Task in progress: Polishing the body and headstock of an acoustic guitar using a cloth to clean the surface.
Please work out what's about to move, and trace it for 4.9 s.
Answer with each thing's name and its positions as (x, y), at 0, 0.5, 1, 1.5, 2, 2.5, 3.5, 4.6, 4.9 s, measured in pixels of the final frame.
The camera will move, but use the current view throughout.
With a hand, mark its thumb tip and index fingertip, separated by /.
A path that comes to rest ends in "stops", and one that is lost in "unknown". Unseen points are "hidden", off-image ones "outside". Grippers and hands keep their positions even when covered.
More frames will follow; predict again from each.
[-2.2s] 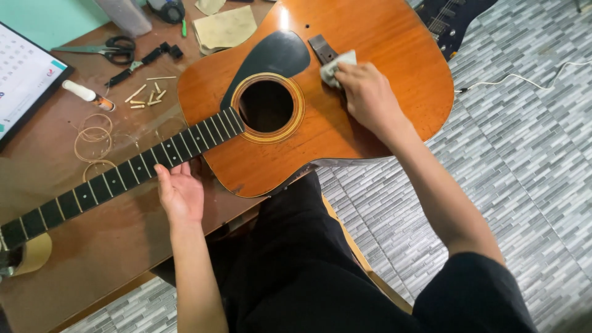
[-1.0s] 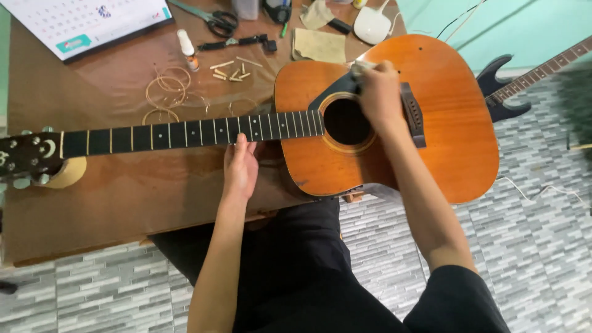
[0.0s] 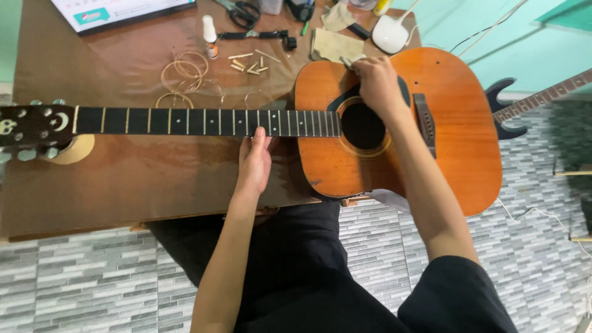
grey-green cloth: (351, 62) (299, 69) (285, 98) (296, 100) (309, 96) (319, 87) (298, 91) (345, 124) (323, 156)
right hand: (367, 68)/(355, 65) (319, 69)/(302, 68) (307, 113)/(284, 112) (310, 109)/(301, 107) (323, 112)/(307, 110) (327, 109)/(318, 107) (306, 111)/(296, 111) (313, 142)/(316, 140) (322, 149)/(318, 147)

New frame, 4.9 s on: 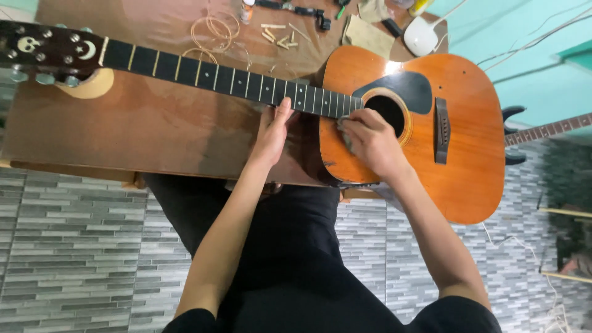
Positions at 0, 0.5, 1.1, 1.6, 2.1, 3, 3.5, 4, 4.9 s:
grey-green cloth: (345, 135) (352, 132) (316, 116) (313, 108) (329, 90) (265, 87) (226, 86) (111, 67) (99, 70)
left hand: (284, 103)/(287, 102) (282, 104)/(286, 108) (286, 100)/(291, 104) (293, 95)/(290, 99) (288, 105)/(282, 101) (92, 86)/(120, 76) (78, 61)/(112, 69) (82, 62)/(115, 66) (102, 68)/(121, 68)
right hand: (346, 128)/(342, 125) (354, 128)/(348, 122) (329, 124)/(320, 118) (319, 116)/(312, 113) (332, 83)/(324, 83) (210, 65)/(191, 59) (203, 59)/(189, 57) (116, 61)/(99, 58) (107, 87)/(117, 93)

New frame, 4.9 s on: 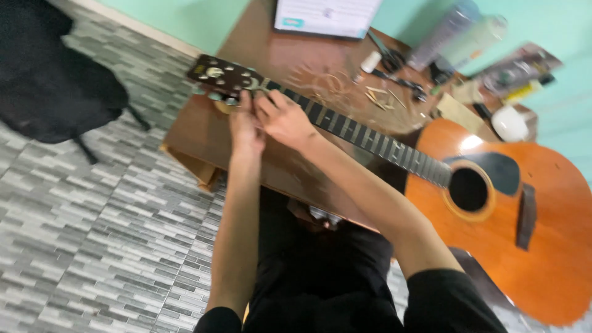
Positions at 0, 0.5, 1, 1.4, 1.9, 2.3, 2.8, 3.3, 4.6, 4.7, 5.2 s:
grey-green cloth: (260, 96) (360, 140) (432, 191) (411, 182) (302, 134) (277, 120) (263, 117) (268, 100) (383, 147) (378, 159) (374, 146)
left hand: (246, 94)/(257, 96) (237, 90)/(251, 100) (237, 89)/(251, 98) (239, 91)/(250, 100) (244, 91)/(257, 96) (245, 91)/(256, 93) (242, 89)/(251, 91) (241, 90)/(252, 91) (293, 111)/(332, 107) (291, 113)/(326, 112) (294, 116)/(326, 118)
right hand: (260, 109)/(263, 114) (356, 148)/(357, 155) (441, 192)/(435, 188) (419, 172)/(413, 171) (308, 120)/(305, 123) (276, 103)/(282, 105) (267, 105)/(273, 99) (277, 104)/(277, 105) (391, 138)/(385, 135) (388, 145)/(379, 144) (387, 139)/(378, 136)

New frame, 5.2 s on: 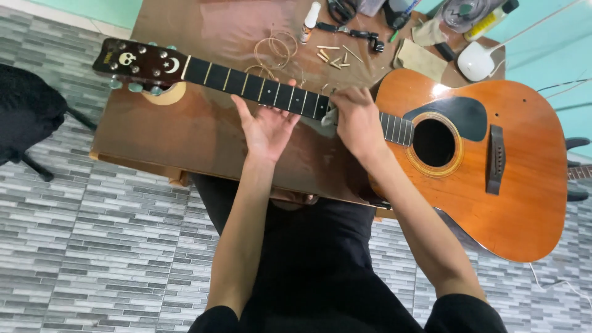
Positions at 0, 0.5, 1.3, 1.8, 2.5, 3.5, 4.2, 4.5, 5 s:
grey-green cloth: (329, 116) (386, 134) (405, 140) (410, 121) (402, 137) (356, 117) (321, 110) (307, 108) (258, 103)
left hand: (234, 97)/(270, 93) (308, 112)/(315, 108) (336, 126)/(328, 111) (336, 126)/(327, 111) (341, 125)/(332, 109) (346, 125)/(339, 112) (289, 108)/(340, 98) (284, 109)/(332, 95) (215, 114)/(251, 89)
right hand: (341, 105)/(332, 103) (398, 128)/(388, 128) (418, 138)/(410, 136) (419, 124)/(410, 120) (412, 141)/(401, 138) (363, 110)/(360, 109) (325, 100)/(327, 98) (307, 96)/(308, 94) (258, 97)/(258, 97)

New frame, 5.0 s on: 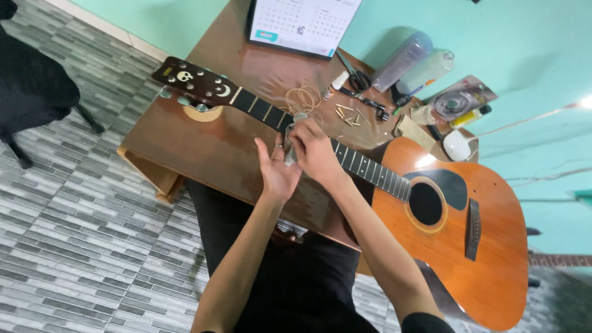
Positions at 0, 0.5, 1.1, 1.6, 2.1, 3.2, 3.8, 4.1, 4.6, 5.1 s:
grey-green cloth: (293, 139) (265, 122) (245, 109) (241, 115) (257, 110) (391, 167) (350, 235) (352, 231) (353, 219) (351, 219)
left hand: (256, 138)/(287, 126) (251, 140)/(293, 128) (246, 138)/(286, 130) (246, 143)/(290, 129) (238, 140)/(278, 124) (254, 146)/(284, 141) (374, 255)/(375, 232) (368, 233)/(378, 235) (369, 208)/(361, 227) (360, 217)/(351, 190)
right hand: (294, 134)/(294, 134) (264, 105)/(265, 106) (241, 95)/(242, 95) (240, 91)/(238, 92) (263, 133)/(258, 117) (399, 190)/(405, 181) (394, 243)/(382, 244) (387, 239)/(374, 243) (401, 229)/(393, 231) (378, 234)/(384, 209)

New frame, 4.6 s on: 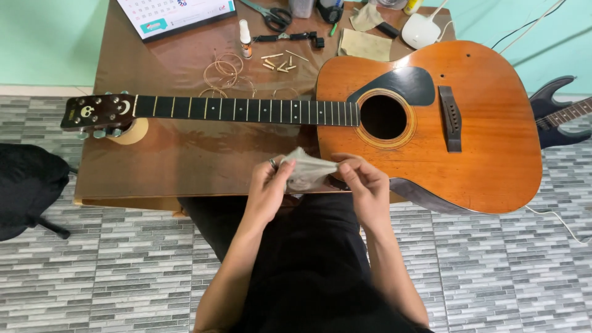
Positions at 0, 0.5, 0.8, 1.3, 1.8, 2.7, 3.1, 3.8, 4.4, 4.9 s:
grey-green cloth: (307, 171) (307, 172) (303, 169) (314, 134) (375, 66) (356, 50) stops
beige cloth: (366, 18) (366, 18) (366, 18) (366, 18) (366, 18) (366, 18) (362, 10) (339, 162) (355, 170) (359, 155)
left hand: (296, 159)/(300, 179) (293, 171)/(279, 148) (267, 164)/(267, 146) (281, 131)/(278, 128) (285, 126)/(283, 118) (294, 120)/(293, 110) (292, 121)/(290, 111) (340, 158)/(340, 148) (341, 162)/(338, 148) (301, 137)/(288, 129)
right hand: (341, 163)/(335, 169) (318, 179)/(324, 149) (329, 169)/(331, 142) (326, 147)/(328, 136) (393, 40)/(398, 46) (378, 10)/(368, 4) (372, 1)/(374, 1) (341, 176)/(344, 158) (379, 152)/(373, 157) (328, 176)/(355, 145)

